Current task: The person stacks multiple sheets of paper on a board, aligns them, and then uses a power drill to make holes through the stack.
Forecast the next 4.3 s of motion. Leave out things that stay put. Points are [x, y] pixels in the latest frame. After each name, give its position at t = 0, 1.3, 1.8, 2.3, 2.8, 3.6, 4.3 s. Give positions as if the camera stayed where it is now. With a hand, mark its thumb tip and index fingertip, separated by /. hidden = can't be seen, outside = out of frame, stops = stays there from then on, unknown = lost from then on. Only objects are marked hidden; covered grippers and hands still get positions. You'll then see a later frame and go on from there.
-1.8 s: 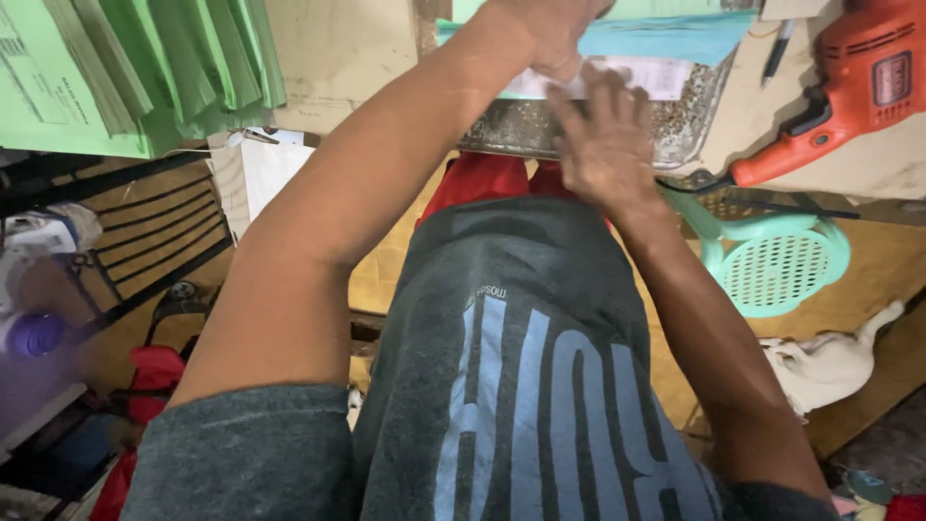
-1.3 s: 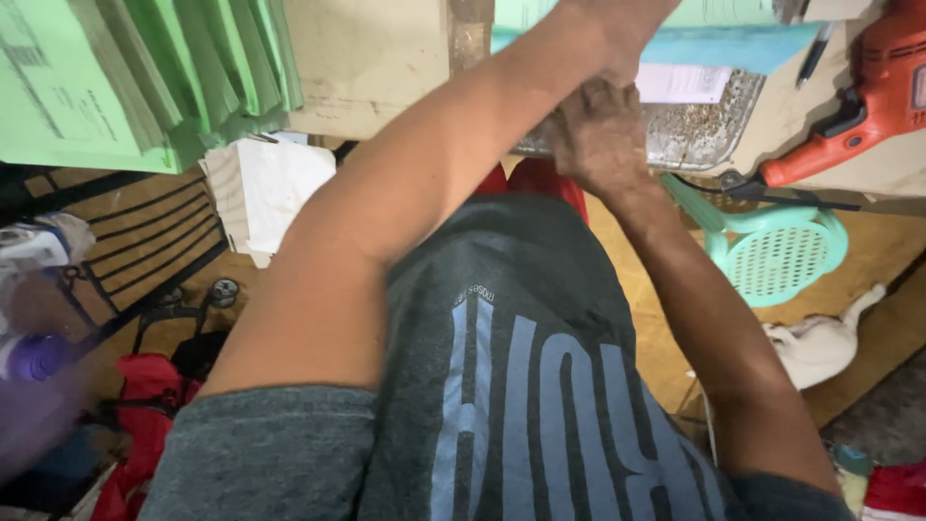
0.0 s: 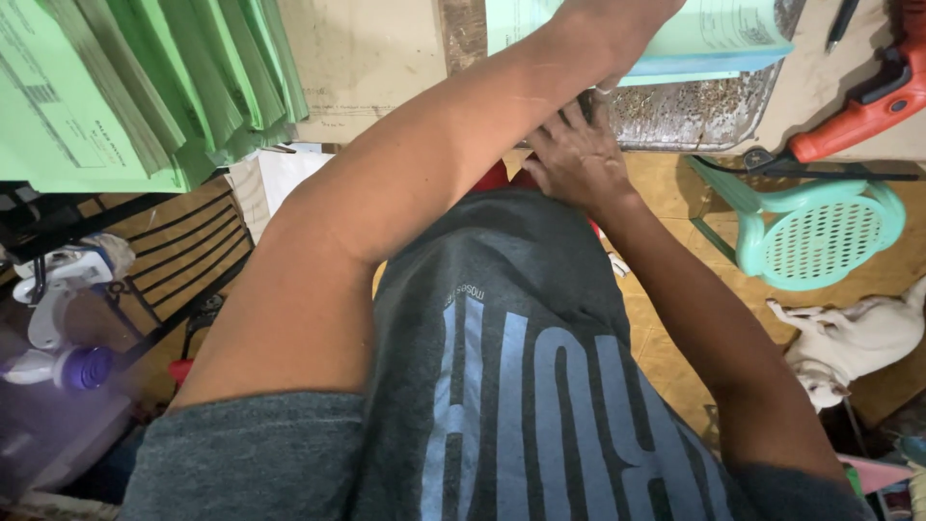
orange power drill: [890, 94] [890, 94] [890, 94] outside outside [896, 190] [845, 149]
stack of pale green paper forms: [666, 32] outside outside [623, 2] stops
left hand: [599, 59]/[631, 24] [617, 11]/outside [591, 70]/outside [653, 106]/[713, 65] [678, 86]/[724, 60] [707, 74]/[726, 63] [716, 81]/[733, 58]
right hand: [527, 164]/[521, 117] [600, 110]/[630, 66] [640, 108]/[658, 49] outside/[923, 45] outside [843, 266]/[881, 244] [812, 247]/[916, 179]

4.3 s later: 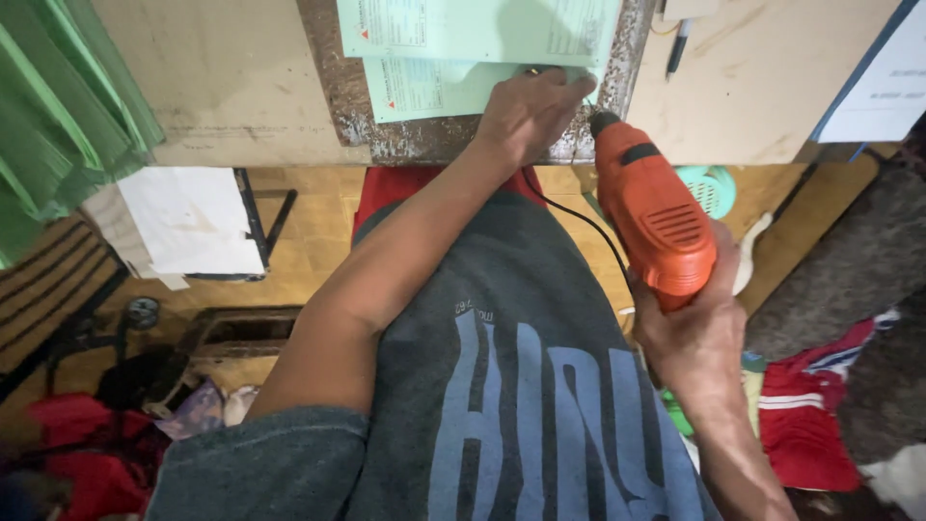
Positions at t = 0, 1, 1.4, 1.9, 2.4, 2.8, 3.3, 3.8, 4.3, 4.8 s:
orange power drill: [651, 210] [634, 180] [654, 226] [562, 243] [533, 228] [516, 219] [480, 196] [470, 207] [456, 249] [355, 237]
left hand: [573, 104]/[586, 83] [573, 101]/[583, 82] [570, 94]/[588, 80] [453, 98]/[452, 92] [483, 96]/[452, 86] [481, 96]/[457, 86] [486, 99]/[457, 94] [480, 96]/[451, 88] [400, 85]/[384, 98] [395, 94]/[375, 94]
right hand: [638, 278]/[706, 220] [637, 257]/[689, 194] [641, 297]/[724, 243] [575, 306]/[635, 255] [555, 291]/[614, 240] [541, 282]/[612, 221] [537, 275]/[564, 197] [522, 277]/[572, 195] [502, 313]/[563, 247] [431, 292]/[478, 225]

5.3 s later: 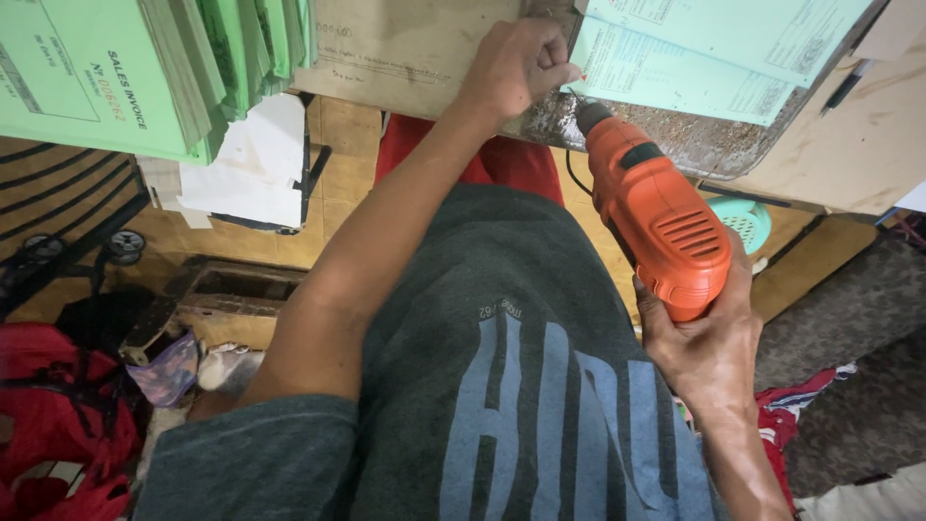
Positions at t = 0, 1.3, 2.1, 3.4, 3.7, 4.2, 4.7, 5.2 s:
orange power drill: [654, 214] [630, 190] [617, 189] [920, 111] [916, 97] outside stops
stack of pale green paper forms: [706, 46] [706, 46] [706, 46] outside outside [730, 19] [704, 14] [728, 17]
left hand: [582, 73]/[557, 72] [582, 77]/[553, 75] [573, 71]/[556, 66] outside outside [645, 87]/[645, 2] [661, 2]/outside [698, 7]/outside
right hand: [641, 284]/[717, 220] [632, 275]/[679, 196] [623, 272]/[675, 193] outside/[872, 144] [915, 118]/outside [789, 55]/[831, 27] [798, 42]/[828, 21] [801, 38]/[828, 33]

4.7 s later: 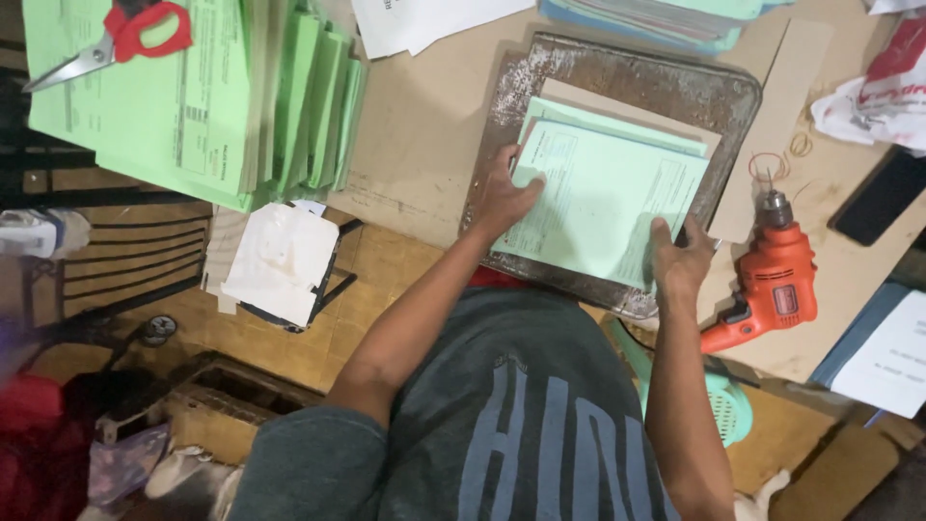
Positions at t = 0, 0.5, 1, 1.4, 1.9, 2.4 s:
stack of pale green paper forms: [600, 200] [615, 203] [676, 243] [621, 228] [658, 195] [646, 178]
left hand: [550, 181]/[525, 153] [569, 185]/[553, 162] [575, 253]/[597, 210] [549, 230]/[556, 153] [591, 203]/[590, 157] [604, 173]/[586, 125]
right hand: [662, 222]/[685, 214] [656, 217]/[686, 221] [683, 251]/[731, 233] [647, 283]/[716, 247] [684, 271]/[687, 258] [675, 209]/[715, 201]

